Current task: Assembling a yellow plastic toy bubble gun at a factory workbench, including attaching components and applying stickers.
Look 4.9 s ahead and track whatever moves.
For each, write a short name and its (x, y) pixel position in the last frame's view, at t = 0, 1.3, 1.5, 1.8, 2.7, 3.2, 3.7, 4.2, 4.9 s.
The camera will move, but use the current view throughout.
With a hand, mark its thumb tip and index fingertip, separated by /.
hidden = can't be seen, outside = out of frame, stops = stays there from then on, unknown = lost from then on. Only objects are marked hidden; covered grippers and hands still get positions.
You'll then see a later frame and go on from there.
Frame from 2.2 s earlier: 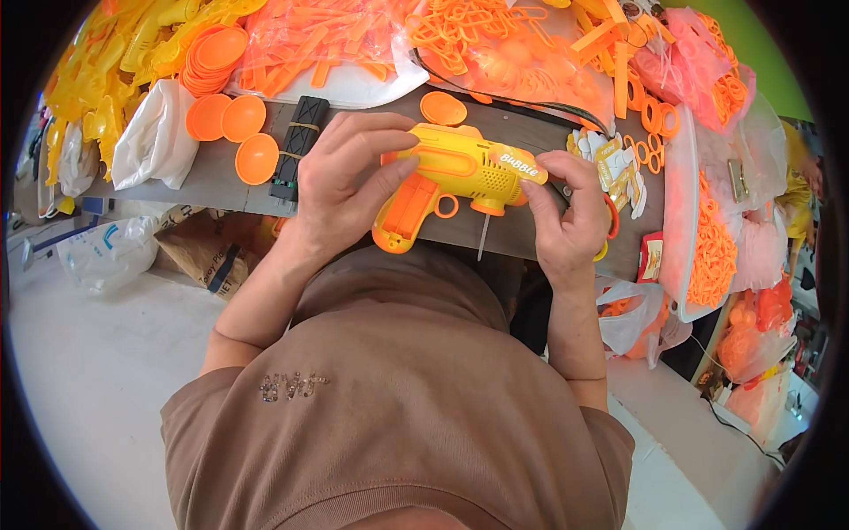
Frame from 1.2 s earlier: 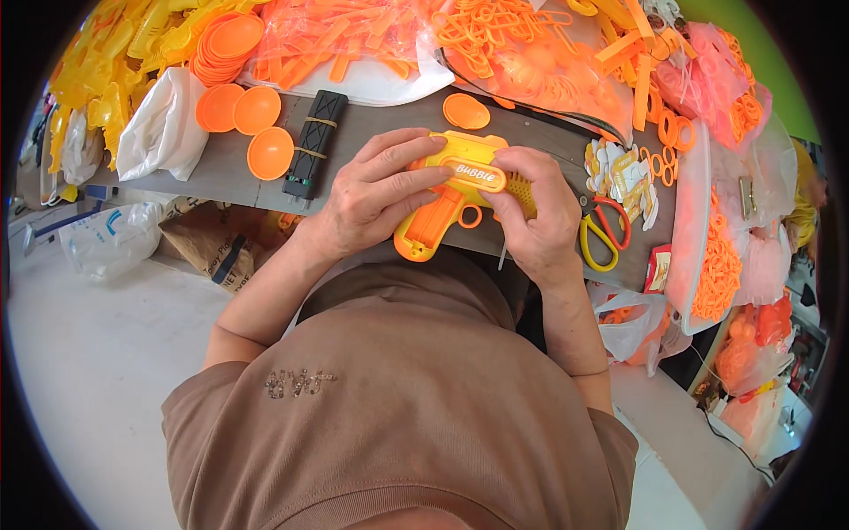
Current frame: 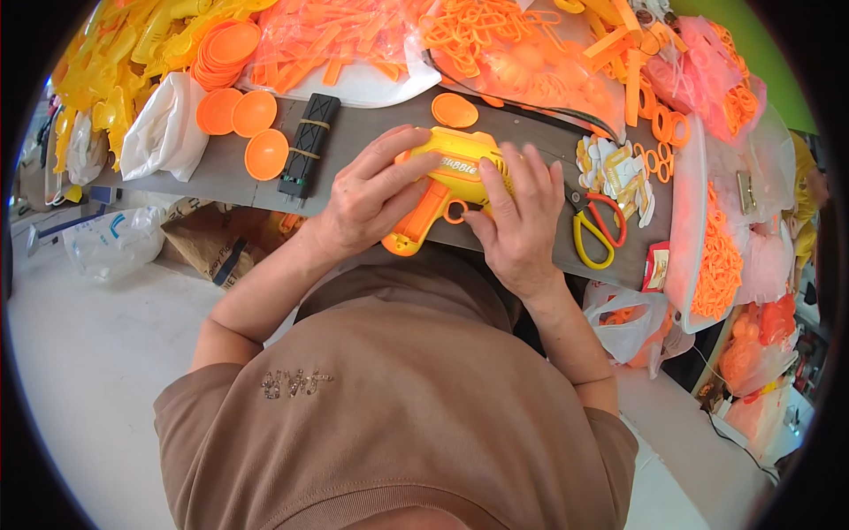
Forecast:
yellow and orange toy bubble gun: (454, 172) (477, 175) (480, 175) (480, 175) (472, 176) (473, 176) (482, 176) (479, 187) (479, 187)
orange oval plastic trim: hidden hidden (526, 26) (543, 35) (507, 122) (485, 171) (496, 172) hidden hidden
yellow Bubble sticker: hidden hidden hidden hidden hidden hidden hidden (558, 169) (534, 163)
small yellow sticker sheet: hidden hidden hidden hidden hidden (615, 161) (617, 168) (553, 168) (506, 139)
right hand: (479, 204)/(500, 160) (468, 25)/(467, 17) (512, 14)/(510, 12) (544, 33)/(543, 27) (491, 190)/(480, 157) (605, 170)/(617, 157) (618, 175)/(624, 171) (565, 175)/(561, 169) (546, 172)/(544, 172)

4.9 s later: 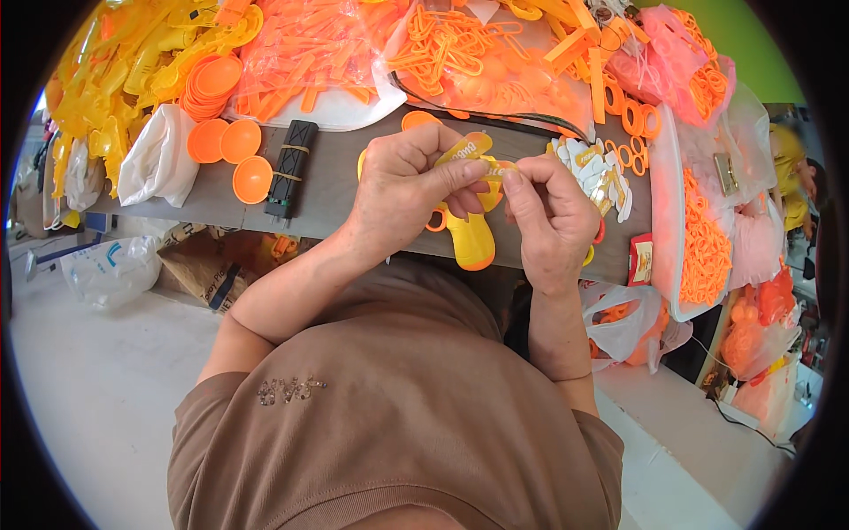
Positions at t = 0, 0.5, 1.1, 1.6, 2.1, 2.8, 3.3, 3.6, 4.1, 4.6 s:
yellow Bubble sticker: (495, 167) (494, 169) (522, 180) (463, 182) (461, 184) (462, 185) (460, 185) (459, 186) (454, 185) hidden
left hand: (481, 162)/(480, 161) (483, 167)/(473, 164) (411, 222)/(405, 204) (409, 230)/(399, 216) (408, 229)/(398, 215) (406, 228)/(397, 216) (394, 225)/(399, 221) (395, 226)/(396, 221) (401, 224)/(399, 215) (555, 167)/(558, 159)
right hand: (508, 174)/(506, 175) (502, 187)/(518, 159) (527, 196)/(542, 163) (474, 194)/(483, 155) (472, 196)/(480, 155) (472, 195)/(479, 157) (480, 194)/(481, 176) (484, 183)/(482, 168) (473, 183)/(478, 160) (545, 207)/(540, 196)

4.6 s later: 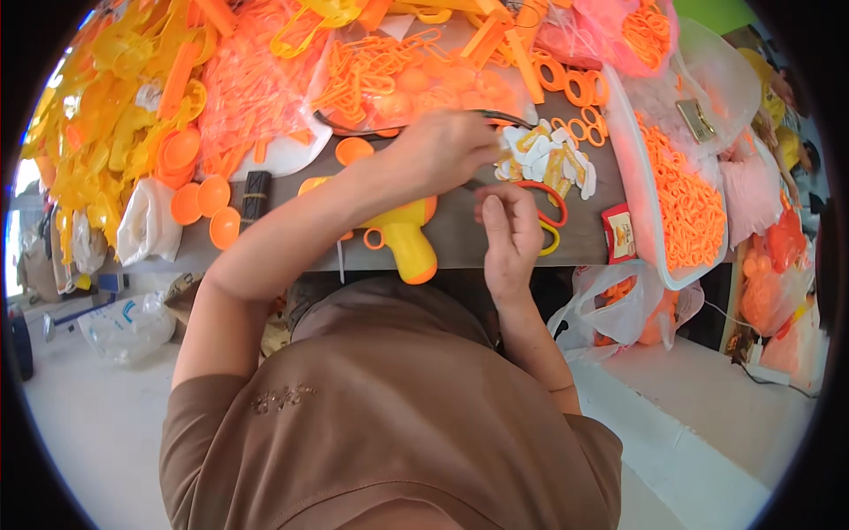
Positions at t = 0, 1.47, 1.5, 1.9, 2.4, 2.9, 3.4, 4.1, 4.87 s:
yellow and orange toy bubble gun: (381, 212) (298, 309) (295, 309) (280, 322) (251, 312) (268, 299) (263, 287) hidden hidden
orange oval plastic trim: hidden (288, 291) (284, 292) (265, 315) hidden hidden hidden hidden hidden
yellow plastic gun half shell: hidden (103, 233) (103, 233) (103, 233) (103, 233) (103, 233) (103, 233) (107, 223) (85, 220)
left hand: (490, 160)/(494, 151) (315, 341)/(307, 290) (310, 343)/(301, 294) (294, 351)/(293, 307) (255, 311)/(254, 299) (270, 295)/(268, 290) (257, 289)/(244, 292) (137, 215)/(108, 219) (107, 237)/(90, 229)
right hand: (490, 202)/(485, 192) (321, 314)/(296, 257) (316, 314)/(290, 259) (292, 325)/(269, 275) (280, 32)/outside outside outside outside outside

